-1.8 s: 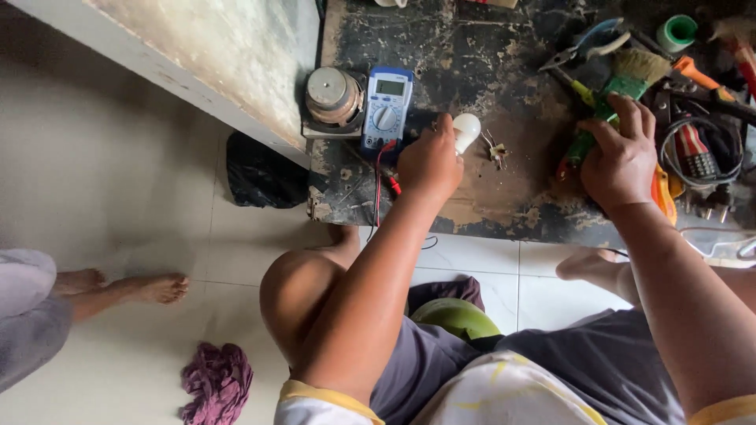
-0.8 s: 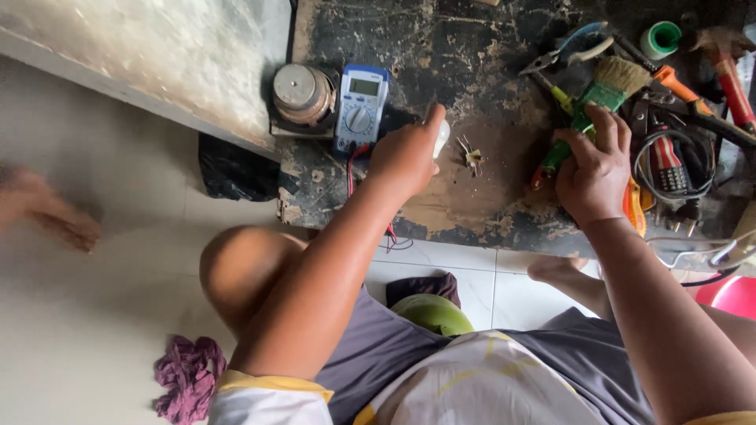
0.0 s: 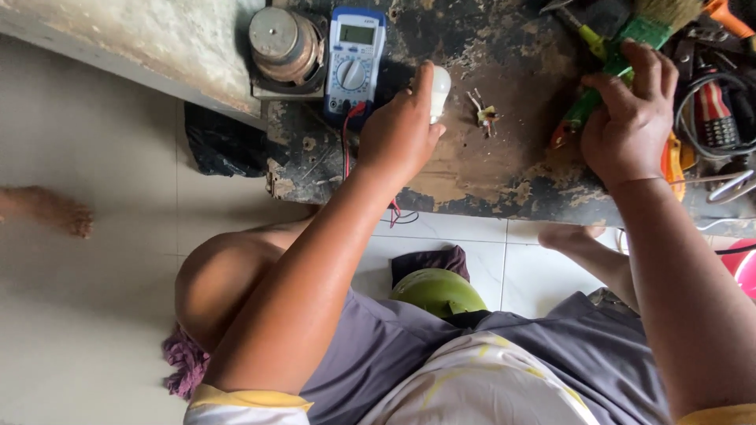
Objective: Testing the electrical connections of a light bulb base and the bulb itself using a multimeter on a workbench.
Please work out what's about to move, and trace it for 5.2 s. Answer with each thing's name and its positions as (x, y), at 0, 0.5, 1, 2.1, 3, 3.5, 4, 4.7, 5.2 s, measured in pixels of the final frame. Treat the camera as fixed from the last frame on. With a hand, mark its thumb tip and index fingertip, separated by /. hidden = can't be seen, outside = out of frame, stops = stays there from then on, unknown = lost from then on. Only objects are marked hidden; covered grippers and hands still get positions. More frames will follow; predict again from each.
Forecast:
white light bulb: (438, 92) (433, 90) (425, 87) (416, 96) stops
left hand: (440, 127)/(428, 64) (436, 120)/(418, 69) (424, 106)/(414, 59) (352, 85)/(343, 66) (349, 75)/(350, 75) (353, 61)/(346, 63) (337, 64)/(353, 48) (351, 80)/(351, 70) (359, 63)/(341, 71)

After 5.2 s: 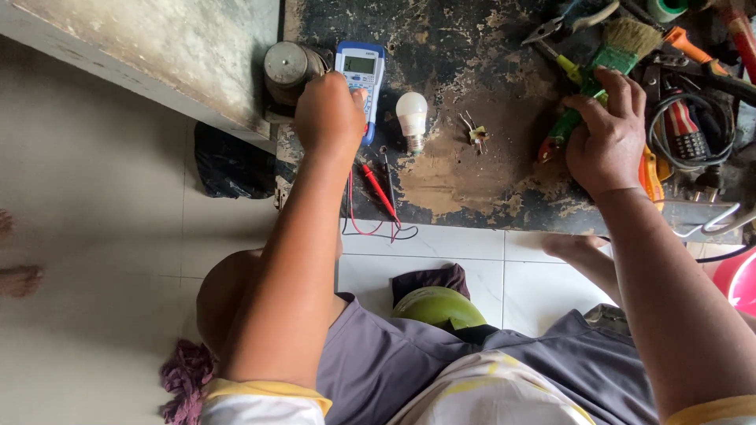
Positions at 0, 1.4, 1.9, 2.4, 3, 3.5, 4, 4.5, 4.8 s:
blue digital multimeter: (358, 90) (359, 89) (360, 91) (352, 125) stops
round metal speaker: (293, 71) (293, 71) (293, 71) (293, 71) (293, 71) (300, 61) (301, 61) (308, 35) (309, 15)
left hand: (361, 90)/(344, 98) (393, 119)/(335, 84) (380, 128)/(335, 86) (367, 163)/(321, 126) (332, 108)/(313, 118) (338, 95)/(318, 105) (330, 97)/(274, 86) (333, 73)/(269, 50) (336, 55)/(265, 34)

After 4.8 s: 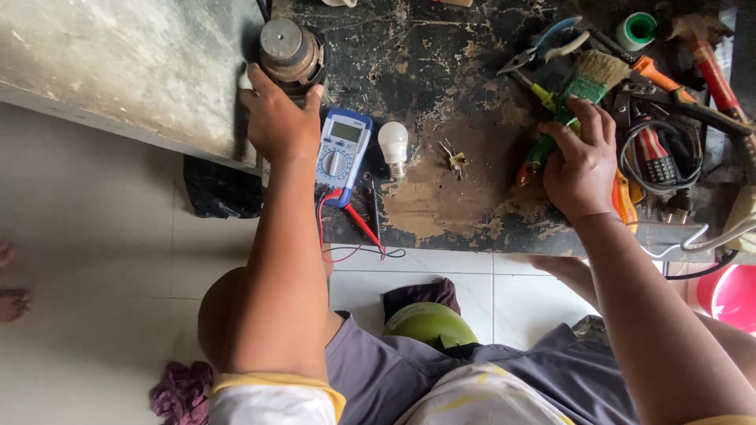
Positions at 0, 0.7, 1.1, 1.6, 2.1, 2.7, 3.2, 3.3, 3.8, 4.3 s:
blue digital multimeter: (339, 156) (339, 156) (339, 156) (324, 144) (281, 127) stops
round metal speaker: (289, 52) (289, 29) (290, 35) stops
red and black test probes with leads: (366, 221) (366, 221) (366, 221) (366, 221) (366, 221) (369, 214) (327, 170) (318, 161) (269, 111) (261, 131)
left hand: (318, 87)/(248, 68) (318, 63)/(251, 49) (338, 89)/(274, 69) (336, 174)/(292, 120) (306, 144)/(254, 98) (385, 224)/(360, 185) (268, 186)/(275, 157) (243, 171)/(246, 148) (260, 142)/(257, 107) (320, 230)/(316, 216)

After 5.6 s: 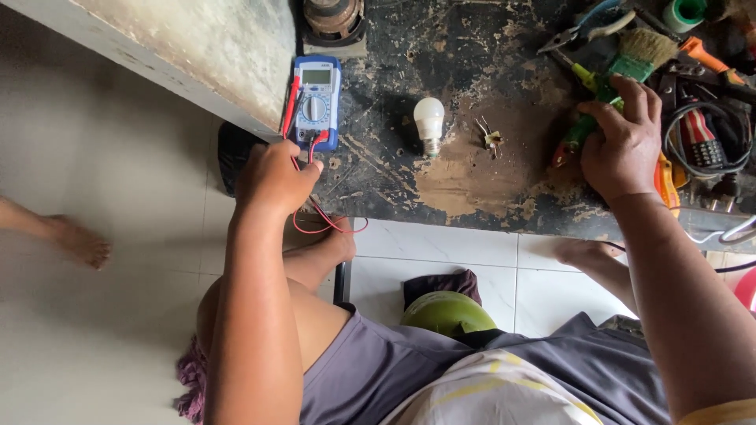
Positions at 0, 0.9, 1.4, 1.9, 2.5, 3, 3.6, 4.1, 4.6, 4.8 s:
red and black test probes with leads: (291, 106) (306, 97) (302, 69) (306, 84) (306, 93) (323, 103) (323, 104) (325, 94) (308, 78) (307, 77)
left hand: (320, 165)/(304, 161) (325, 141)/(314, 150) (320, 115)/(305, 86) (327, 144)/(317, 131) (340, 172)/(308, 175) (297, 173)/(303, 166) (321, 153)/(301, 157) (344, 121)/(316, 93) (307, 102)/(297, 93) (309, 105)/(296, 88)

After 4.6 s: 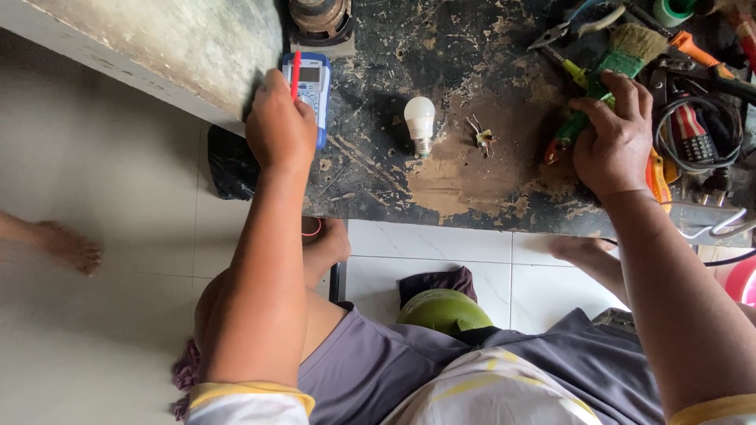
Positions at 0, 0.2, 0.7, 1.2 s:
left hand: (296, 102)/(285, 93) (298, 105)/(283, 87) (314, 110)/(288, 93) (308, 110)/(286, 88)

